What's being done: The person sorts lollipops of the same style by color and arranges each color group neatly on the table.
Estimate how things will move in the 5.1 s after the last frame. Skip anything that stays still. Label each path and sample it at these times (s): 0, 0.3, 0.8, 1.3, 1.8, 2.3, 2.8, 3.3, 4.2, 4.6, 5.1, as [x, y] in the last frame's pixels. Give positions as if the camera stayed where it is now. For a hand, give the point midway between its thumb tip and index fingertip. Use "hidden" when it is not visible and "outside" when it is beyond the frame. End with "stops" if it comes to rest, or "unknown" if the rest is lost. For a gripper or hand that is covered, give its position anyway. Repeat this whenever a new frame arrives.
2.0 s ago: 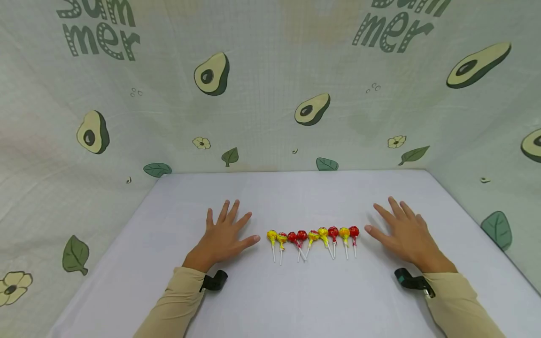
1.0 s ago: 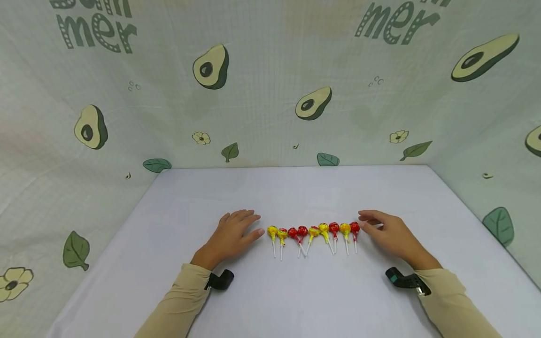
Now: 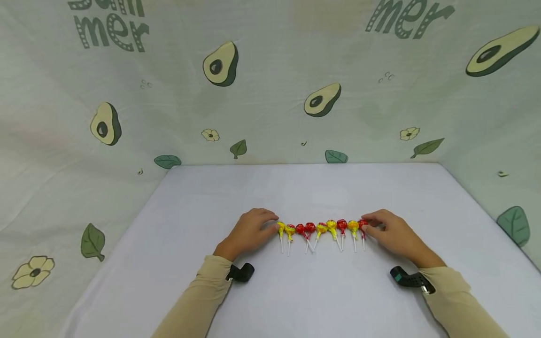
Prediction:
red lollipop: [363, 229] [363, 229] [363, 229] [363, 229] [365, 228] [366, 224] [368, 220] [368, 217] [352, 208] [339, 202] [330, 199]
right hand: [367, 225] [368, 226] [368, 226] [367, 227] [369, 226] [372, 221] [371, 217] [372, 212] [357, 204] [342, 197] [332, 194]

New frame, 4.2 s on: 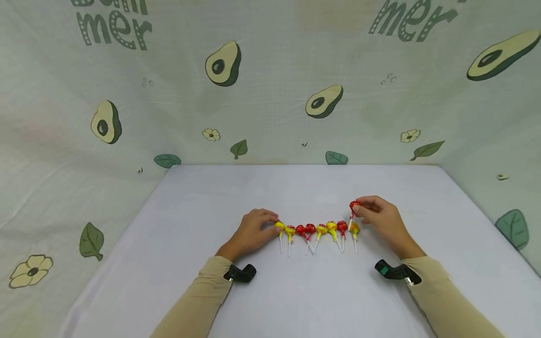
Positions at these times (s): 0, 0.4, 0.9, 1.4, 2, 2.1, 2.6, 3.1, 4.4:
red lollipop: [353, 209] [340, 203] [331, 200] [325, 195] [318, 188] stops
right hand: [358, 206] [343, 199] [333, 195] [328, 191] [321, 185] stops

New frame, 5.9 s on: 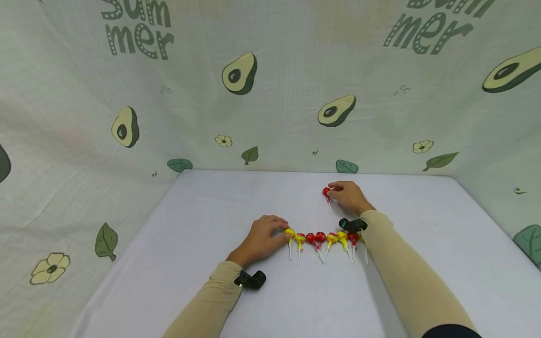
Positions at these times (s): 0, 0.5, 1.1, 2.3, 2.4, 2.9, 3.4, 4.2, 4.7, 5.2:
right hand: [332, 191] [331, 191] [336, 189] [372, 219] [374, 221] [373, 233] [371, 236] stops

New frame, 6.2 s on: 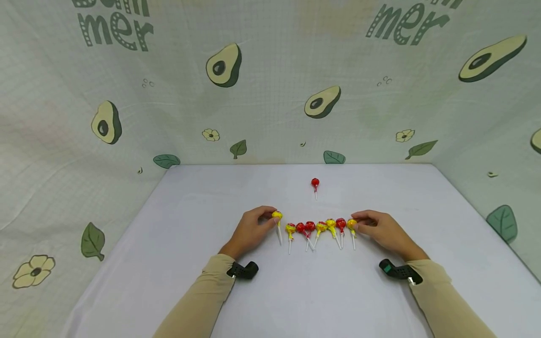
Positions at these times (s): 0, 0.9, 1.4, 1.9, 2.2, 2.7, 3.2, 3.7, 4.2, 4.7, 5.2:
yellow lollipop: [278, 220] [282, 216] [296, 210] [306, 202] [307, 200] [314, 198] [316, 198] stops
left hand: [279, 218] [282, 212] [297, 207] [307, 200] [309, 198] [315, 195] [318, 197] [318, 199] stops

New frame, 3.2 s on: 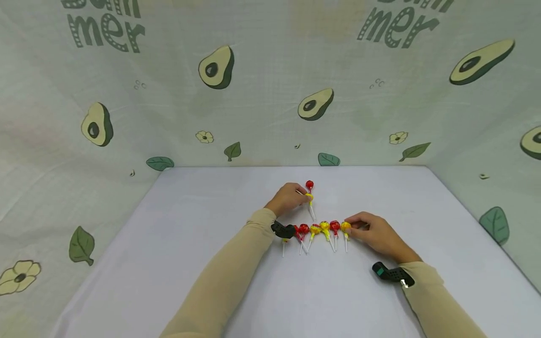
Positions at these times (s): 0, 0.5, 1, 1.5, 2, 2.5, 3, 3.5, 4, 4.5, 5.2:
left hand: [311, 199] [312, 201] [313, 202] [315, 201] [316, 201] [317, 202] [317, 200] [318, 200] [318, 201] [315, 199] [301, 213]

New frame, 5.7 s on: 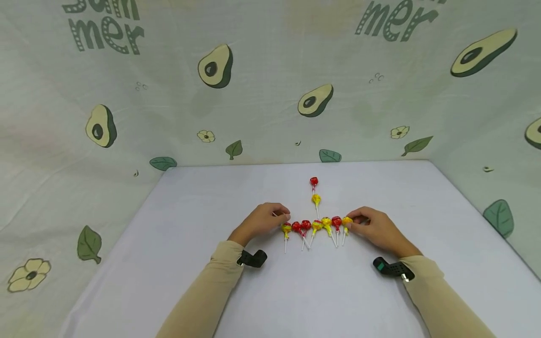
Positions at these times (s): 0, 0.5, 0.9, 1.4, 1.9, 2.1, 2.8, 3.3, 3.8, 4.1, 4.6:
yellow lollipop: [347, 224] [347, 224] [347, 224] [347, 224] [348, 224] [348, 225] [351, 221] [354, 217] [356, 215] [357, 214] [351, 212]
left hand: [292, 218] [290, 223] [289, 227] stops
right hand: [351, 224] [352, 224] [351, 224] [352, 224] [353, 224] [353, 224] [357, 218] [359, 213] [360, 210] [360, 209] [353, 206]

